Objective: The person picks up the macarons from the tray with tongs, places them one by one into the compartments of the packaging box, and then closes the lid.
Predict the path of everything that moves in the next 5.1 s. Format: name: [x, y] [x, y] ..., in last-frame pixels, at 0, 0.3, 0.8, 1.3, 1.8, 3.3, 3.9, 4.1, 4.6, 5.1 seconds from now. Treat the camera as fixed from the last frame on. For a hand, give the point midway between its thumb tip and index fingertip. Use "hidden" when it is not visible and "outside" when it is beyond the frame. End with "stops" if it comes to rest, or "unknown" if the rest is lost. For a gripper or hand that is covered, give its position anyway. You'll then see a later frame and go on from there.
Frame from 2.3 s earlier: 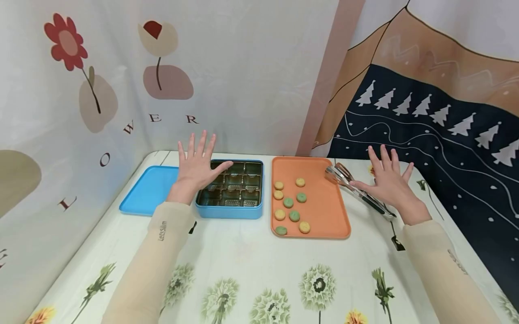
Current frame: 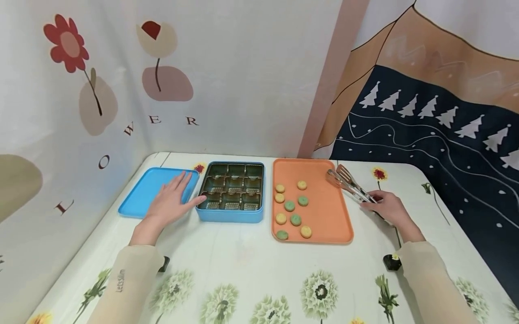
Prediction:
metal tongs: [357, 191] [357, 190] [355, 191] [352, 194] [351, 200] [346, 226] [343, 233] stops
left hand: [190, 185] [192, 190] [196, 195] [197, 194] unknown
right hand: [358, 201] [359, 200] [359, 204] [359, 208] [358, 213] [355, 235] [353, 241] stops

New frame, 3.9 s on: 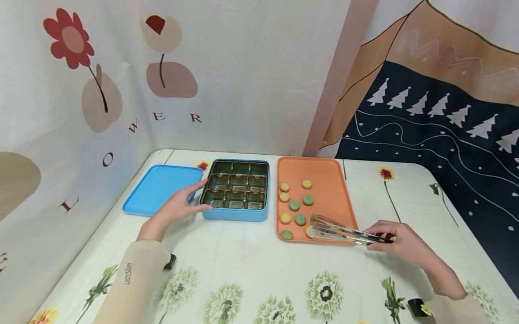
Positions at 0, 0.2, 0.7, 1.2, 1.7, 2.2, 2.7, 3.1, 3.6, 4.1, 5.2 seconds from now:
metal tongs: [349, 234] [348, 234] [347, 233] [349, 232] [348, 226] [343, 219] [330, 208] [314, 201] [296, 200] [286, 200] [302, 208]
yellow macaron: [311, 231] [311, 231] [314, 226] [316, 224] [316, 218] [311, 210] [299, 198] [284, 192] [267, 193] [259, 193] [255, 205]
right hand: [359, 242] [358, 243] [358, 242] [359, 240] [357, 235] [353, 227] [339, 218] [323, 210] [305, 209] [295, 209] [312, 217]

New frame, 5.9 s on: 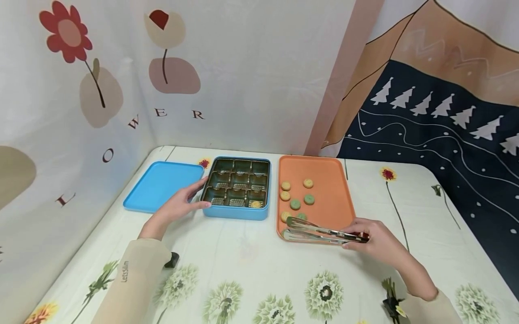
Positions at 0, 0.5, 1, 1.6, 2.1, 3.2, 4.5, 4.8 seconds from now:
metal tongs: [324, 234] [324, 235] [324, 233] [325, 233] [327, 228] [308, 207] [271, 203] [270, 201]
green macaron: [287, 234] [287, 234] [287, 229] [287, 225] [287, 219] [271, 194] [234, 194] [236, 203]
right hand: [334, 242] [334, 242] [335, 240] [336, 240] [337, 237] [320, 218] [279, 213] [279, 212]

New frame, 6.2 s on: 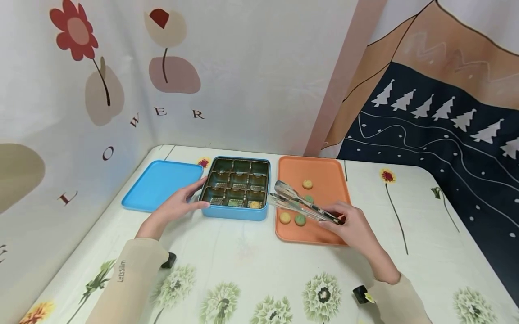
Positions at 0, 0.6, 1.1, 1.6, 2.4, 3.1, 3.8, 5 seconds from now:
metal tongs: [305, 205] [316, 208] [323, 209] [327, 213] [332, 226] [333, 230] [334, 231] [330, 218]
green macaron: [300, 220] [300, 220] [300, 220] [300, 220] [300, 220] [300, 220] [304, 218] [301, 203]
right hand: [312, 218] [323, 221] [330, 222] [335, 225] [339, 237] [341, 242] [342, 244] [339, 232]

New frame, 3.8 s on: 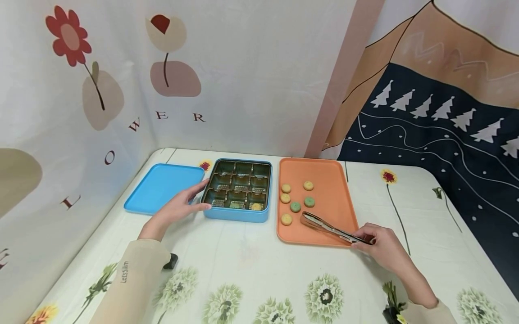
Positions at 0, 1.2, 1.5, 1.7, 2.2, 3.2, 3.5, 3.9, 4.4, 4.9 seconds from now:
metal tongs: [336, 231] [331, 219] [326, 215] [322, 213] [309, 206] [279, 195] [266, 194] [247, 195] [237, 196] [236, 197]
green macaron: [306, 219] [302, 204] [296, 201] [294, 199] [279, 194] [250, 185] [238, 183] [219, 188] [212, 190] [212, 193]
right hand: [344, 244] [341, 233] [336, 228] [332, 226] [319, 218] [288, 208] [277, 205] [258, 204] [248, 205] [247, 205]

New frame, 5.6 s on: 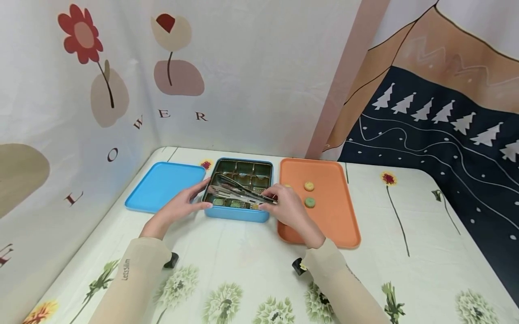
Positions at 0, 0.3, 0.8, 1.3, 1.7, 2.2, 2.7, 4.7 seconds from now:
metal tongs: [242, 193] [248, 191] [262, 190] [274, 190] [285, 193] [296, 197] [304, 200] [316, 219]
right hand: [252, 202] [258, 201] [272, 200] [283, 201] [292, 204] [303, 207] [312, 212] [326, 229]

